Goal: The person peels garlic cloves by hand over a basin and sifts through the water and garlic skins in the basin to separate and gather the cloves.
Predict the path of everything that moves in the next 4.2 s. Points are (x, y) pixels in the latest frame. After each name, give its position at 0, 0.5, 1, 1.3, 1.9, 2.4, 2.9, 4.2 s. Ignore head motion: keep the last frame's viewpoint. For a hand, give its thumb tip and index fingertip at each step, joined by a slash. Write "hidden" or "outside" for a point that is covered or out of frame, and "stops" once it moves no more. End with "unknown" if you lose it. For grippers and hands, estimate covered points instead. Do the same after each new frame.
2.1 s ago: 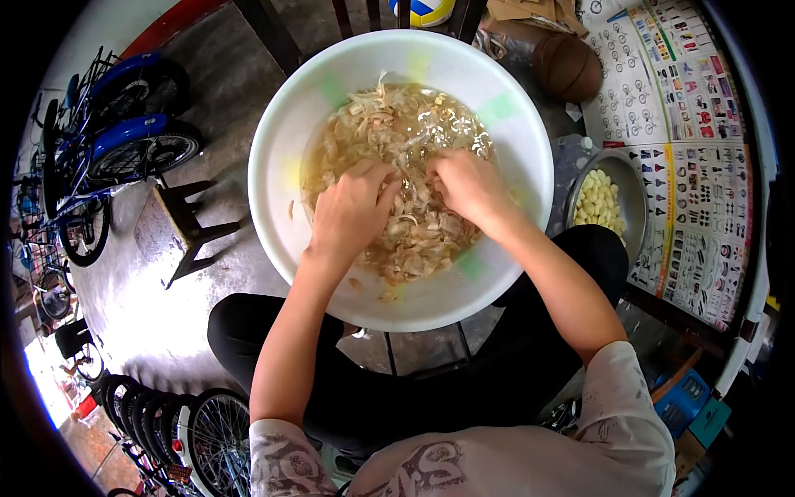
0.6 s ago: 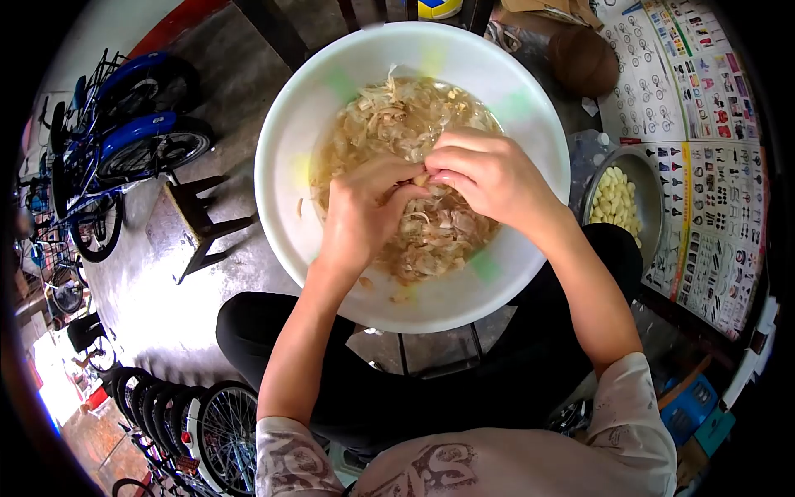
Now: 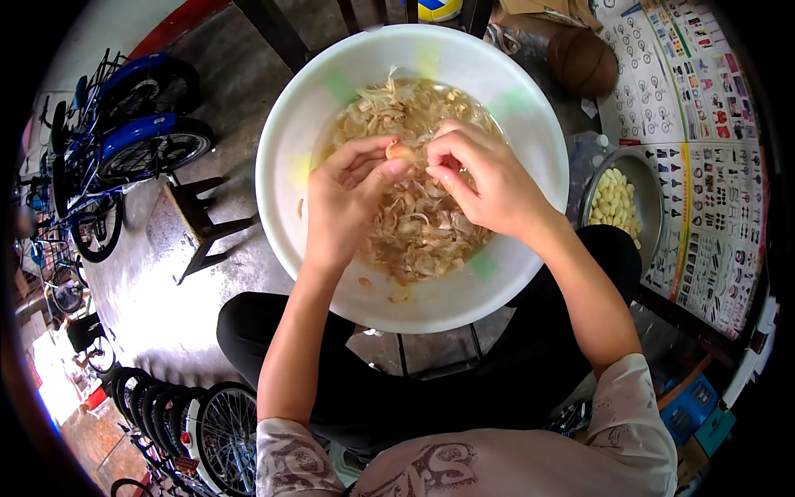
garlic clove: (400, 153) (406, 172) (407, 173) (408, 173) (409, 173) (392, 165) (412, 182) (408, 191)
left hand: (401, 165)/(394, 141) (400, 179)/(403, 160) (406, 190)/(411, 173) (402, 181)/(408, 169) (403, 180)/(408, 157) (392, 175)/(394, 149) (408, 194)/(411, 171) (413, 204)/(403, 186)
right hand: (434, 168)/(445, 162) (428, 170)/(420, 161) (440, 187)/(427, 171) (434, 181)/(427, 162) (430, 169)/(422, 158) (439, 158)/(435, 143) (428, 186)/(434, 182) (422, 196)/(428, 185)

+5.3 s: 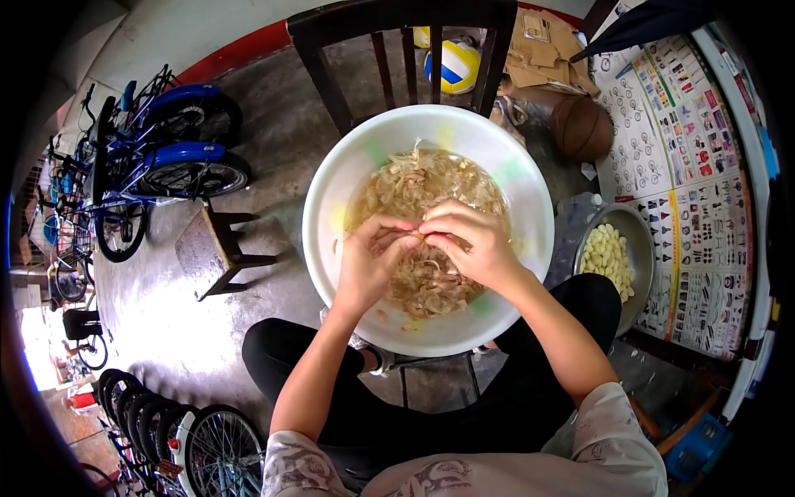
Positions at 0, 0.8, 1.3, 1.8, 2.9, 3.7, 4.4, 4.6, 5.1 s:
garlic clove: (416, 232) (423, 237) (419, 234) (411, 221) (413, 218) (427, 253) (426, 234) (432, 235) (418, 229)
left hand: (412, 240)/(409, 228) (421, 245)/(417, 220) (417, 238)/(424, 221) (410, 226)/(403, 201) (410, 222)/(408, 200) (428, 262)/(429, 229) (428, 242)/(431, 222) (428, 246)/(424, 232) (430, 253)/(428, 239)
right hand: (427, 241)/(428, 228) (433, 244)/(443, 239) (430, 240)/(438, 236) (433, 227)/(432, 218) (444, 231)/(444, 224) (442, 256)/(445, 250) (439, 245)/(440, 227) (444, 239)/(445, 234) (445, 247)/(445, 241)

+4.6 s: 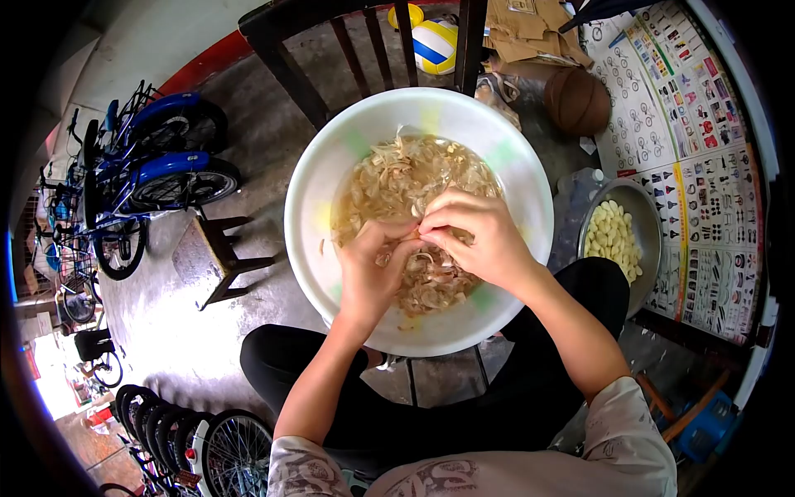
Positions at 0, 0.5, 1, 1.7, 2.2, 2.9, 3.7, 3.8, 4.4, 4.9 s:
garlic clove: (416, 231) (401, 225) (385, 220) (407, 247) (403, 250) (377, 214) (377, 214) (368, 209) (375, 217) (380, 224)
left hand: (414, 242)/(409, 228) (417, 250)/(413, 236) (383, 227)/(385, 204) (413, 260)/(409, 236) (407, 262)/(406, 245) (369, 217)/(374, 197) (367, 218)/(368, 199) (360, 216)/(362, 197) (366, 216)/(373, 213) (367, 219)/(385, 207)
right hand: (429, 235)/(429, 229) (432, 243)/(431, 236) (423, 246)/(427, 236) (422, 249)/(421, 241) (421, 254)/(421, 250) (432, 232)/(427, 213) (411, 236)/(409, 230) (410, 243)/(407, 233) (464, 220)/(449, 212) (399, 232)/(396, 223)

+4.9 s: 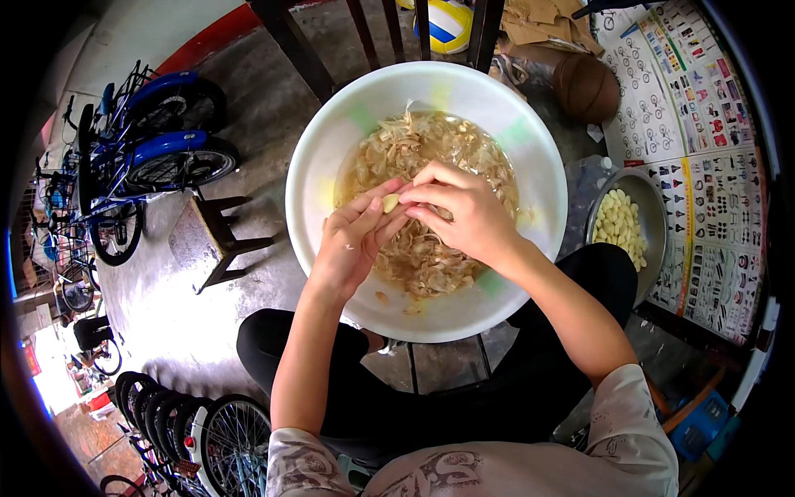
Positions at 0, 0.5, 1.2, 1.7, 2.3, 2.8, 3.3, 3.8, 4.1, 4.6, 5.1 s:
garlic clove: (390, 203) (400, 201) (400, 199) (402, 200) (415, 206) (420, 210) (416, 207) (410, 204) hidden hidden hidden
left hand: (376, 197)/(394, 185) (385, 192)/(409, 191) (393, 193)/(408, 186) (394, 194)/(405, 180) (407, 201)/(410, 179) (411, 204)/(415, 181) (412, 204)/(413, 178) (416, 206)/(424, 193) (391, 217)/(389, 214) (354, 206)/(360, 191) (344, 202)/(359, 182)
right hand: (410, 211)/(408, 201) (409, 199)/(411, 192) (419, 201)/(412, 193) (418, 197)/(416, 185) (427, 203)/(416, 193) (429, 206)/(420, 191) (431, 207)/(418, 192) (464, 177)/(447, 168) (470, 209)/(466, 197) (398, 174)/(377, 141) (402, 147)/(391, 137)

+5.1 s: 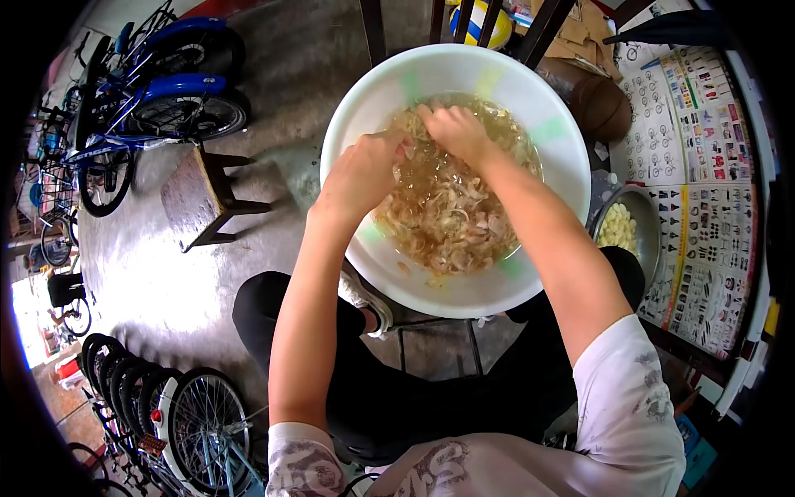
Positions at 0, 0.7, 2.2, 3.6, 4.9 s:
clump of wet garlic skins: hidden hidden hidden (394, 205) (433, 164)
left hand: (385, 161)/(403, 145) (369, 151)/(391, 136) (413, 124)/(412, 110) (391, 131)/(382, 131) (394, 130)/(386, 135)
right hand: (438, 124)/(429, 113) (454, 128)/(436, 105) (435, 114)/(424, 108) (402, 201)/(375, 187) (435, 159)/(413, 152)

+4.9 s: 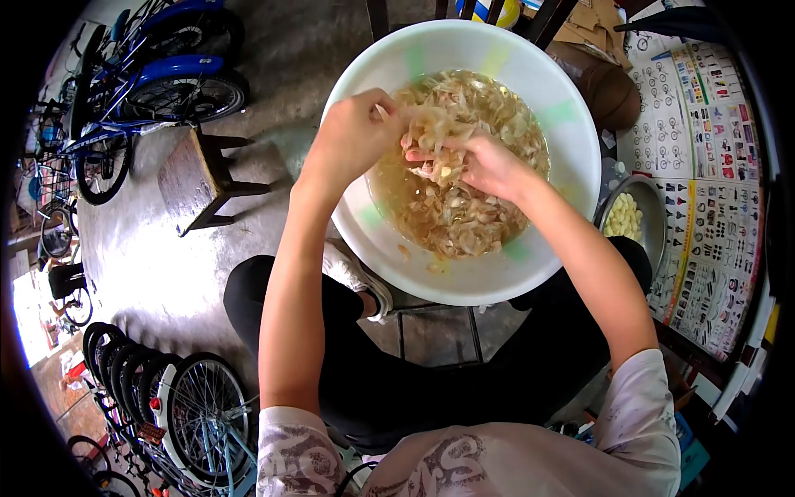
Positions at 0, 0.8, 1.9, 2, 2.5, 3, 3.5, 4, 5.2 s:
clump of wet garlic skins: (437, 143) (440, 145) (443, 82) (429, 83) hidden hidden hidden hidden hidden
clump of wet garlic skins: hidden hidden hidden hidden hidden (410, 194) (430, 175) (453, 158) (449, 161)
left hand: (397, 106)/(389, 112) (423, 123)/(404, 120) (400, 111)/(388, 115) (400, 110)/(388, 114) (398, 120)/(396, 117) (400, 123)/(403, 117) (386, 119)/(391, 118) (429, 122)/(429, 120) (389, 101)/(397, 101)
right hand: (440, 138)/(417, 131) (434, 119)/(420, 116) (437, 93)/(432, 92) (426, 96)/(429, 88) (481, 98)/(458, 82) (420, 207)/(391, 198) (422, 173)/(410, 160) (440, 133)/(428, 126) (452, 142)/(437, 129)

